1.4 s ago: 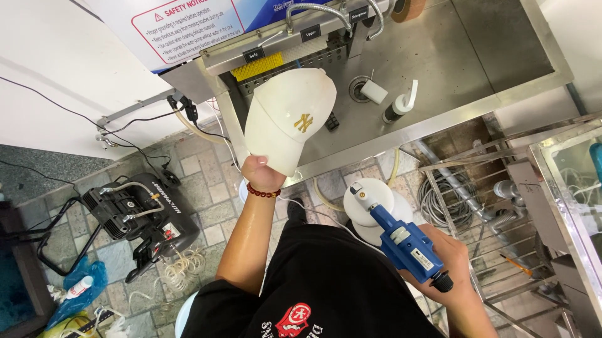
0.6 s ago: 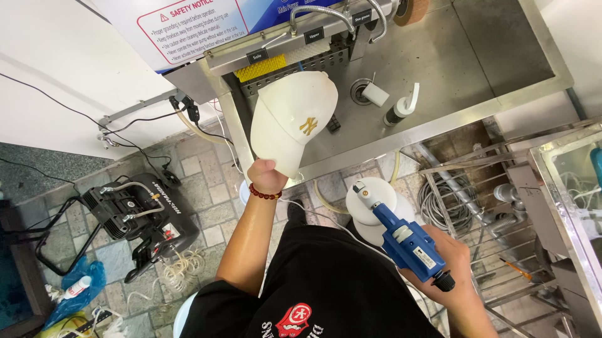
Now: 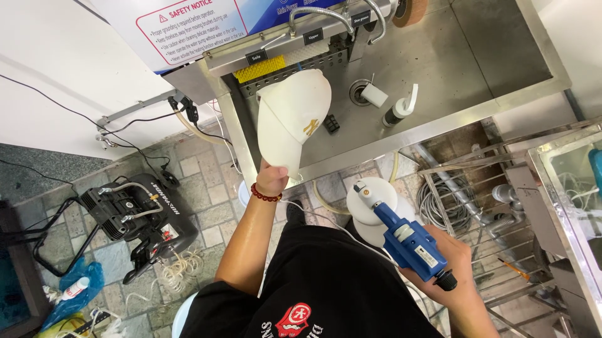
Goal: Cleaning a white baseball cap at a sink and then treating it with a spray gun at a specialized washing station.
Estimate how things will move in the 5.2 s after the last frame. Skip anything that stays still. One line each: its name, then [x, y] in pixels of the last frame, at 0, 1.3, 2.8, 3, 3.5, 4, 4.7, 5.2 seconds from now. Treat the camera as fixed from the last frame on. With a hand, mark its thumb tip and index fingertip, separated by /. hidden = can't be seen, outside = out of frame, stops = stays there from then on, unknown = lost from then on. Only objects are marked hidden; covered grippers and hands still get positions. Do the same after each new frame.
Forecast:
white baseball cap with gold logo: [292, 117] [292, 110] [295, 113] [295, 113] [278, 113] [280, 119] [294, 107] [299, 111]
blue spray gun with white bottle: [400, 235] [397, 235] [404, 230] [403, 231] [406, 232] [430, 251] [412, 258] [406, 250]
left hand: [282, 168]/[288, 137] [319, 175]/[290, 120] [320, 180]/[296, 124] [318, 179]/[293, 125] [278, 164]/[283, 126] [241, 192]/[259, 135] [263, 177]/[281, 123] [277, 173]/[290, 131]
right hand: [400, 263]/[409, 235] [402, 265]/[411, 235] [405, 264]/[414, 231] [405, 265]/[413, 232] [406, 266]/[414, 233] [417, 272]/[432, 238] [401, 269]/[413, 250] [400, 267]/[412, 246]

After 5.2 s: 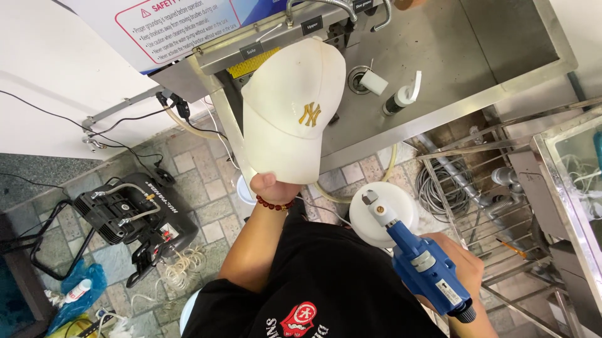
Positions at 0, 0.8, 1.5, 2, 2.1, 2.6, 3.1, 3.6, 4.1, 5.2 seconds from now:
blue spray gun with white bottle: [408, 249] [410, 244] [412, 243] [412, 242] [411, 242] [416, 238] [413, 237] [412, 235] [416, 235] [401, 232]
left hand: [273, 176]/[284, 130] [274, 178]/[284, 134] [283, 184]/[295, 153] [286, 187]/[296, 158] [289, 187]/[297, 157] [292, 189]/[297, 153] [280, 185]/[290, 143] [272, 181]/[281, 136] [273, 183]/[280, 136] [242, 140]/[266, 107]
right hand: [403, 267]/[415, 245] [405, 266]/[420, 242] [407, 268]/[422, 243] [407, 266]/[420, 243] [406, 266]/[419, 244] [404, 269]/[422, 238] [405, 269]/[423, 236] [405, 264]/[421, 233] [409, 266]/[423, 232] [407, 269]/[410, 237]

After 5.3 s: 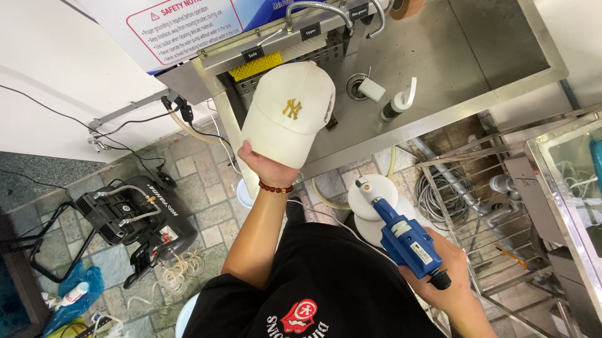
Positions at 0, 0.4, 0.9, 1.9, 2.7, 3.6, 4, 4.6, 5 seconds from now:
white baseball cap with gold logo: [289, 113] [293, 116] [294, 118] stops
left hand: [244, 140]/[268, 110] [248, 145]/[271, 115] [250, 147]/[273, 117] [255, 152]/[278, 122] [257, 151]/[281, 123] stops

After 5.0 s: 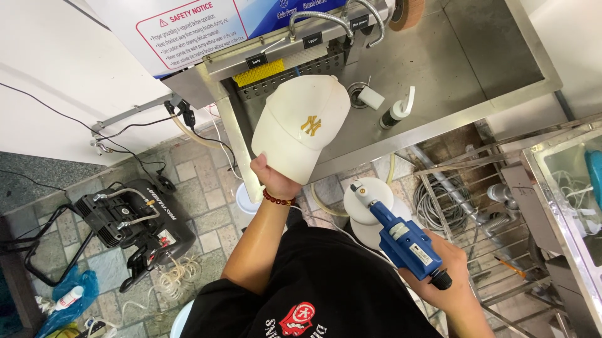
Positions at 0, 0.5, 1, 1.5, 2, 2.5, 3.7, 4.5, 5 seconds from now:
left hand: [260, 153]/[286, 129] [272, 160]/[293, 134] [271, 160]/[290, 134] [273, 161]/[290, 134] [274, 161]/[292, 134] [275, 162]/[291, 134] [273, 164]/[290, 136] stops

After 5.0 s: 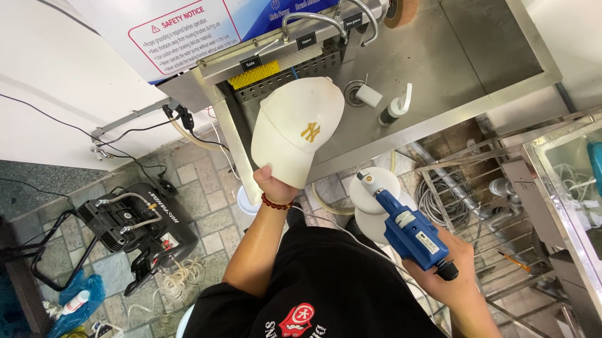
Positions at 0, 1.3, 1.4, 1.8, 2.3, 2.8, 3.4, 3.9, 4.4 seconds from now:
white baseball cap with gold logo: [295, 129] [296, 127] [296, 127] [298, 120] [298, 120] [299, 120] [301, 121] [300, 121] [300, 108]
blue spray gun with white bottle: [403, 223] [401, 224] [403, 221] [410, 229] [405, 234] [406, 230] [406, 230] [403, 230] [395, 233]
left hand: [267, 165]/[286, 138] [266, 164]/[285, 135] [265, 163]/[284, 134] [242, 145]/[270, 116] [241, 144]/[272, 114] [240, 146]/[271, 115] [244, 147]/[273, 117] [255, 151]/[279, 123] [282, 160]/[298, 135]
right hand: [408, 261]/[412, 229] [405, 262]/[412, 229] [407, 261]/[412, 227] [411, 265]/[416, 237] [407, 268]/[411, 239] [406, 261]/[411, 235] [409, 261]/[412, 234] [406, 263]/[412, 235] [396, 266]/[405, 239]

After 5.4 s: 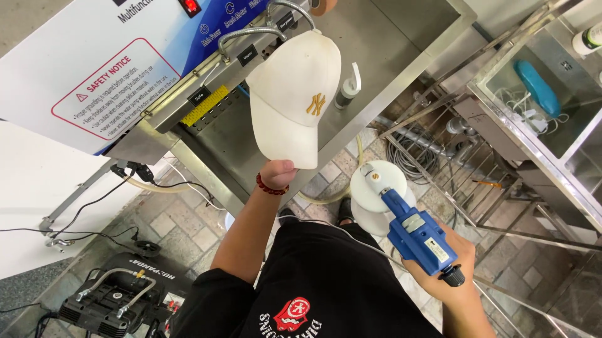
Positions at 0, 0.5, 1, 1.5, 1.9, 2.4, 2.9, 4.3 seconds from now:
white baseball cap with gold logo: [293, 97] [283, 99] [279, 108] [273, 112] [272, 113] [274, 114] stops
blue spray gun with white bottle: [407, 223] [429, 228] [433, 219] [437, 215] [434, 213] [433, 212] [429, 214] [431, 207]
left hand: [288, 164]/[297, 135] [283, 164]/[287, 133] [281, 173]/[286, 147] [278, 179]/[280, 149] [279, 181]/[282, 152] [280, 180]/[281, 150] [281, 181]/[282, 151] [286, 183]/[285, 152]
right hand: [405, 250]/[413, 223] [429, 258]/[438, 227] [438, 250]/[444, 222] [441, 245]/[444, 218] [441, 243]/[446, 214] [442, 243]/[444, 214] [442, 245]/[443, 211] [440, 238]/[437, 215]

